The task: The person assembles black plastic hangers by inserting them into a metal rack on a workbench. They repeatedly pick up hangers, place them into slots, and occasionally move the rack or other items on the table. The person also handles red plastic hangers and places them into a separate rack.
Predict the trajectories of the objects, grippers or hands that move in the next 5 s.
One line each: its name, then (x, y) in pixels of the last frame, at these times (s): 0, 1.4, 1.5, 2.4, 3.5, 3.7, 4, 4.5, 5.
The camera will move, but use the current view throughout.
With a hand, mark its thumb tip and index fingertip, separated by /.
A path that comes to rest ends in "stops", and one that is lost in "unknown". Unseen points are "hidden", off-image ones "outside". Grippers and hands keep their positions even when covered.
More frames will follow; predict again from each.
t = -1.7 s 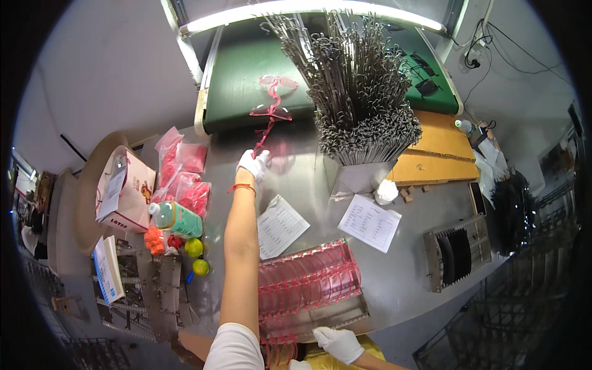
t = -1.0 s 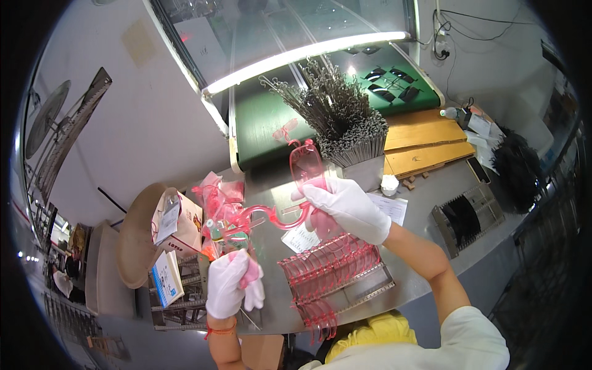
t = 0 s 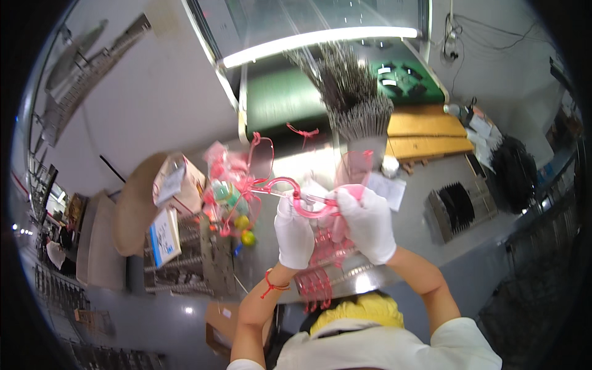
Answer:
pink plastic S-shaped runner with glasses fronts: (296, 196) (284, 286) (213, 283) hidden hidden hidden hidden hidden hidden
pink plastic S-shaped runner with glasses fronts: (302, 133) (302, 133) (302, 133) (299, 149) (357, 186) (372, 160) (415, 18) (269, 31) (226, 55)
pink translucent glasses front: (352, 192) (356, 265) (349, 273) (343, 277) stops
pink translucent glasses front: hidden hidden hidden hidden (426, 184) (442, 168) (506, 66) (422, 13) (349, 37)
left hand: (296, 196)/(306, 197) (279, 284)/(289, 287) (223, 284)/(233, 280) (300, 154)/(306, 155) (286, 215)/(299, 236) (290, 206)/(294, 197) (73, 166)/(103, 127) (112, 171)/(136, 140) (126, 173)/(138, 144)
right hand: (334, 194)/(327, 199) (351, 261)/(355, 261) (348, 270)/(352, 270) (371, 254)/(367, 258) (419, 156)/(396, 158) (447, 131)/(425, 132) (518, 50)/(489, 31) outside outside/(309, 14)

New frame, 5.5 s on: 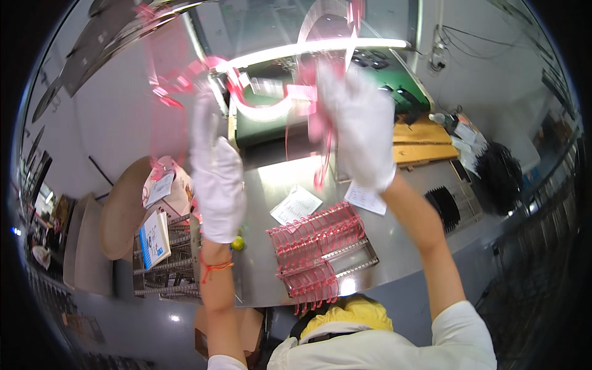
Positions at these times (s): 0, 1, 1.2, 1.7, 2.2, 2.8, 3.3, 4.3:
pink plastic S-shaped runner with glasses fronts: (242, 94) (233, 262) (108, 184) hidden hidden hidden hidden hidden
pink translucent glasses front: (319, 92) (359, 220) (370, 234) (346, 273) (339, 274) hidden hidden hidden
black cross-and-ring plastic runner: (395, 93) (395, 93) (395, 93) (395, 93) (395, 93) (395, 93) (413, 112) (451, 157)
left hand: (229, 141)/(211, 103) (230, 252)/(221, 246) (107, 194)/(93, 198) (276, 234)/(269, 217) (307, 272)/(309, 260) (341, 276)/(347, 264) (366, 242)/(364, 238) (451, 161)/(429, 148)
right hand: (316, 79)/(307, 98) (346, 218)/(349, 225) (365, 219)/(364, 231) (341, 262)/(348, 264) (334, 263)/(342, 266) (397, 240)/(387, 255) (420, 139)/(432, 133) (444, 175)/(441, 161)

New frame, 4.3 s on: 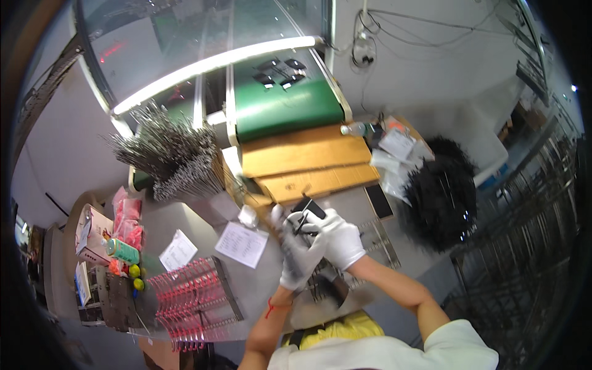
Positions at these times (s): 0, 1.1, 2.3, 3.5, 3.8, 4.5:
black cross-and-ring plastic runner: (300, 227) (317, 270) (238, 312) (269, 279) (217, 275) (498, 117)
black curved lens: (310, 208) (319, 239) (338, 265) (338, 265) (338, 265) hidden
black curved lens: hidden (278, 301) (345, 240) (340, 264) (340, 264) hidden
black curved lens: hidden (266, 246) (224, 323) (348, 253) (346, 255) hidden
left hand: (303, 232)/(273, 211) (296, 258)/(311, 252) (239, 288)/(263, 269) (293, 271)/(253, 253) (240, 275)/(207, 250) (441, 205)/(439, 178)
right hand: (309, 238)/(309, 217) (330, 255)/(321, 235) (354, 251)/(346, 239) (354, 270)/(357, 269) (350, 266)/(349, 261) (432, 214)/(431, 214)

